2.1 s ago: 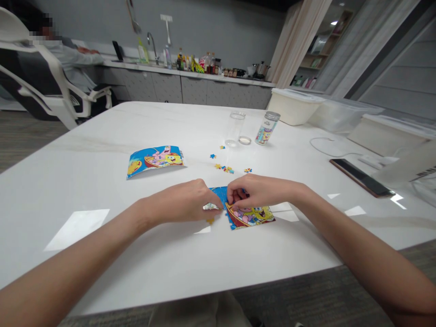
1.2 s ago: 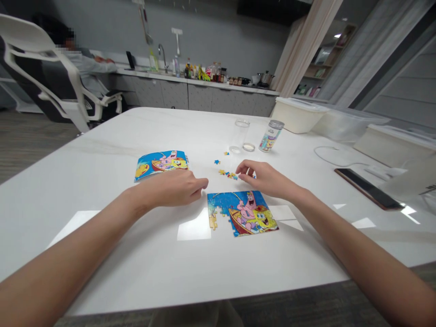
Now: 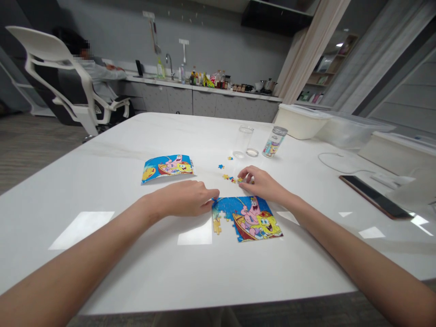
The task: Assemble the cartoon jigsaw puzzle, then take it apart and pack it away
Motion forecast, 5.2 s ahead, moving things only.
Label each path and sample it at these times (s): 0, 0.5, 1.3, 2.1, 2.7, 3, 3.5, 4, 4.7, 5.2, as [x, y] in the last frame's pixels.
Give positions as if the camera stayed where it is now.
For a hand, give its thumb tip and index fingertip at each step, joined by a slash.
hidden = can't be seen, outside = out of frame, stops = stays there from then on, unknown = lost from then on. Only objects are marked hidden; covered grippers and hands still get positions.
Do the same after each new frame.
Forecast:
yellow and blue puzzle piece: [240, 180] [227, 208] [227, 205] [226, 205] [228, 203] [228, 202] [223, 214] [221, 217] [221, 221] [219, 220]
left hand: [208, 202]/[212, 202] [210, 214]/[218, 217] [210, 215]/[218, 219] [211, 219]/[221, 221] [216, 226]/[224, 227] [221, 223]/[223, 226] [209, 215]/[217, 224] [210, 219]/[217, 226] [210, 219]/[219, 227] [210, 220]/[221, 227]
right hand: [241, 183]/[238, 180] [228, 209]/[227, 209] [228, 205]/[220, 205] [229, 204]/[225, 202] [232, 203]/[228, 199] [232, 203]/[229, 199] [227, 210]/[222, 210] [227, 215]/[223, 215] [232, 227]/[223, 230] [236, 226]/[221, 231]

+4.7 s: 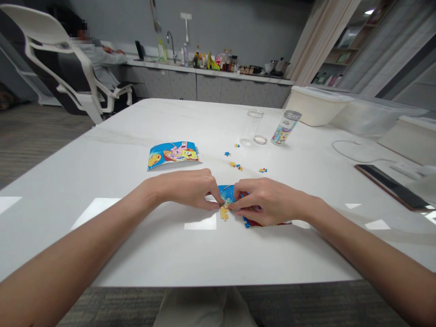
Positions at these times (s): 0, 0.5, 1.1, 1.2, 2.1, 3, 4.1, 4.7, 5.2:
yellow, red and blue puzzle piece: [263, 170] [263, 170] [263, 170] [263, 170] [263, 170] [263, 170] [266, 169] [262, 170] [246, 183]
left hand: [217, 205]/[226, 213] [216, 206]/[227, 213] [216, 206]/[227, 213] [216, 206]/[227, 213] [216, 206]/[224, 210] [216, 195]/[216, 188] stops
right hand: [238, 214]/[229, 216] [243, 212]/[228, 217] [241, 212]/[229, 213] [240, 211]/[228, 213] [240, 197]/[231, 199] [271, 161]/[264, 160] [275, 171]/[266, 170] [266, 171]/[265, 171] [246, 189]/[237, 189]

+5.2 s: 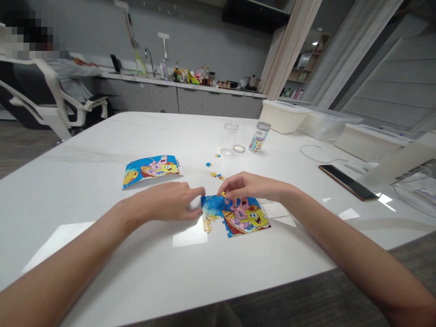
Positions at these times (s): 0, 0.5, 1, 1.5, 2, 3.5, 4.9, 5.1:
yellow, red and blue puzzle piece: [224, 194] [225, 199] [225, 206] [222, 217] [219, 218] [220, 216] [221, 223] [221, 223]
left hand: [199, 209]/[200, 200] [198, 209]/[199, 200] [199, 209]/[200, 200] [198, 210]/[199, 201] [199, 211]/[198, 202] [200, 211]/[198, 202] [199, 211]/[199, 200] [202, 213]/[209, 205]
right hand: [226, 199]/[218, 200] [224, 201]/[225, 202] [225, 208]/[222, 206] [223, 214]/[221, 215] [218, 222]/[219, 219] [222, 218]/[225, 217] [220, 221]/[222, 219] [220, 212]/[221, 214]

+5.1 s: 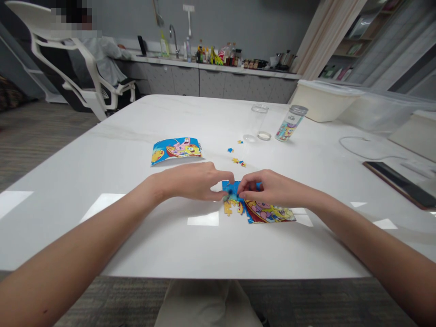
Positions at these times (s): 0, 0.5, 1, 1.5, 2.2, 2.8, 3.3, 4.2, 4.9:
left hand: [222, 195]/[229, 189] [231, 210]/[239, 217] [234, 208]/[239, 222] [239, 208]/[240, 217] [234, 208]/[224, 211] [220, 186]/[219, 183] [224, 201]/[226, 183] [221, 196]/[224, 182] [222, 196]/[226, 184]
right hand: [241, 196]/[241, 199] [259, 215]/[260, 218] [258, 215]/[259, 218] [258, 216]/[260, 218] [257, 216]/[257, 218] [253, 169]/[250, 173] [250, 176]/[245, 179] [247, 169]/[242, 166] [249, 167]/[247, 167]

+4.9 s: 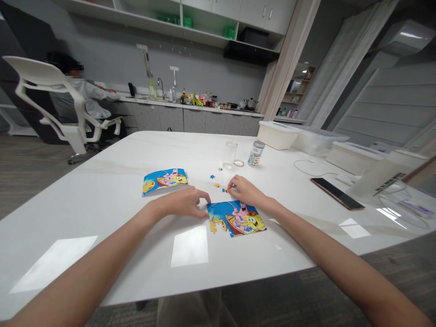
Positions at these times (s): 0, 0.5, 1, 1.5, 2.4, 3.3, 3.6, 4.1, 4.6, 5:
right hand: [229, 190]/[228, 190] [228, 193]/[226, 191] [225, 193]/[222, 188] [224, 188]/[224, 185] [224, 186]/[222, 181] [226, 188]/[225, 179] [228, 190]/[226, 180] stops

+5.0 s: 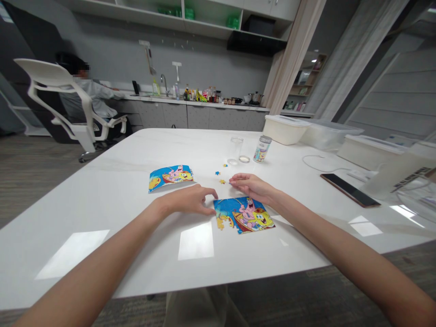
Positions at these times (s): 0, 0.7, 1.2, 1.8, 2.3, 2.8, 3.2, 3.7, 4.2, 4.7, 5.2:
blue and orange puzzle piece: [232, 183] [231, 183] [232, 184] [231, 186] [232, 185] [228, 195] [227, 197] [226, 198] [232, 223] [233, 225] [233, 227]
left hand: [215, 213]/[217, 200] [215, 213]/[218, 201] [215, 213]/[218, 201] [214, 213]/[217, 201] [215, 213]/[217, 201] [219, 211]/[220, 197] [223, 204]/[221, 204] [223, 204]/[219, 212] [221, 205]/[215, 212] stops
right hand: [231, 184]/[233, 179] [230, 183]/[231, 180] [230, 182]/[229, 180] [230, 188]/[229, 179] [229, 182]/[231, 179] [229, 200]/[226, 190] [230, 201]/[226, 186] [227, 197]/[226, 187] [234, 224]/[230, 220] [234, 225]/[230, 223] [233, 229]/[229, 225]

